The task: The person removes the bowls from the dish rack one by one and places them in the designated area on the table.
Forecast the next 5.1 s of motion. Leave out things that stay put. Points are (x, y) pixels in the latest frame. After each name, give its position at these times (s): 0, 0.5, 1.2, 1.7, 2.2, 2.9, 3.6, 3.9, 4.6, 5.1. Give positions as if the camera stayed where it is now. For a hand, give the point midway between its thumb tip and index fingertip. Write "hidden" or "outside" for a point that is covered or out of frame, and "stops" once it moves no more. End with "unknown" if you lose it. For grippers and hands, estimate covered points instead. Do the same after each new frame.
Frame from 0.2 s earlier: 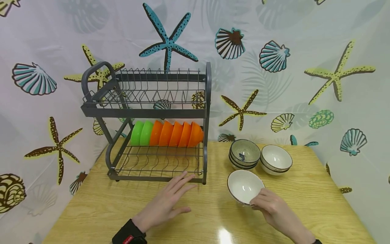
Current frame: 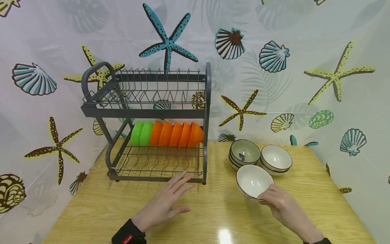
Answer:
white floral ceramic bowl: (255, 182) (272, 169) (282, 155) (281, 153) stops
right hand: (256, 198) (272, 186) (277, 168) (278, 164) (276, 164) (274, 165) (275, 165) (274, 168) (270, 172) (262, 172)

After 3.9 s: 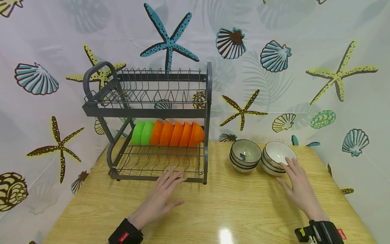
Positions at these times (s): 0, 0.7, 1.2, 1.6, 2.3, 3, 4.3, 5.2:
left hand: (187, 186) (173, 166) (159, 152) (149, 145) (140, 135) (138, 132) (137, 135) (133, 136)
right hand: (275, 168) (271, 172) (263, 172) (257, 174) (248, 179) (245, 181) (246, 185) (248, 187)

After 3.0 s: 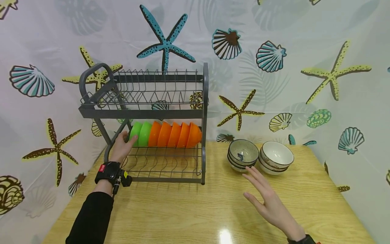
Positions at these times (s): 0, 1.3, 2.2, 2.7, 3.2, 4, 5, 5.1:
green plastic bowl: (135, 134) (135, 135) (130, 132) (129, 133) (134, 141) (154, 150) (188, 168) (194, 172)
left hand: (136, 133) (135, 136) (130, 137) (129, 140) (132, 151) (153, 164) (184, 182) (189, 186)
right hand: (242, 181) (243, 184) (245, 186) (245, 187) (245, 186) (246, 184) (238, 182) (234, 184)

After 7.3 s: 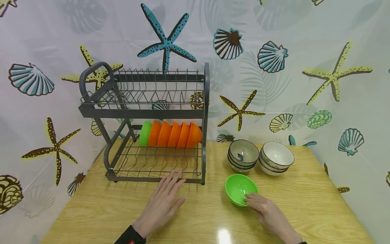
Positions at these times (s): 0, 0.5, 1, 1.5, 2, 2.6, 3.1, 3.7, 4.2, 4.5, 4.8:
left hand: (186, 185) (187, 186) (187, 187) (187, 187) (186, 188) (183, 179) (162, 159) (147, 143) (144, 136) (142, 134) unknown
right hand: (247, 200) (248, 200) (248, 200) (249, 200) (244, 200) (251, 187) (253, 185) stops

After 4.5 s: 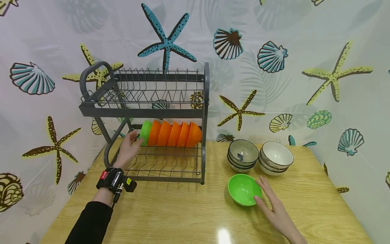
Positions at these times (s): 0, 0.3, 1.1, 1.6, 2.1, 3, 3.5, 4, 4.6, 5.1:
green plastic bowl: (146, 134) (146, 134) (146, 133) (146, 133) (146, 133) (140, 132) (134, 132) (138, 133) (151, 136) (167, 143)

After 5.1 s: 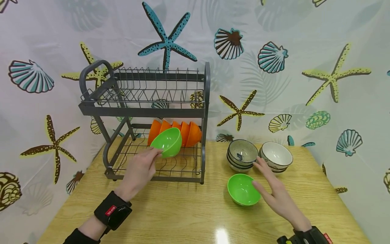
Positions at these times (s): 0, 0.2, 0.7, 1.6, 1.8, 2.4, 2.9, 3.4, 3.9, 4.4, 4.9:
green plastic bowl: (167, 143) (175, 147) (196, 164) (214, 178) (215, 177) (226, 176) (240, 176) (245, 181) (247, 189) stops
left hand: (164, 153) (172, 158) (191, 174) (206, 189) (208, 190) (209, 185) (201, 182) (199, 182) (199, 182) (196, 182) (195, 182)
right hand: (251, 169) (247, 168) (232, 174) (220, 188) (221, 189) (235, 188) (248, 188) (250, 192) (250, 200) stops

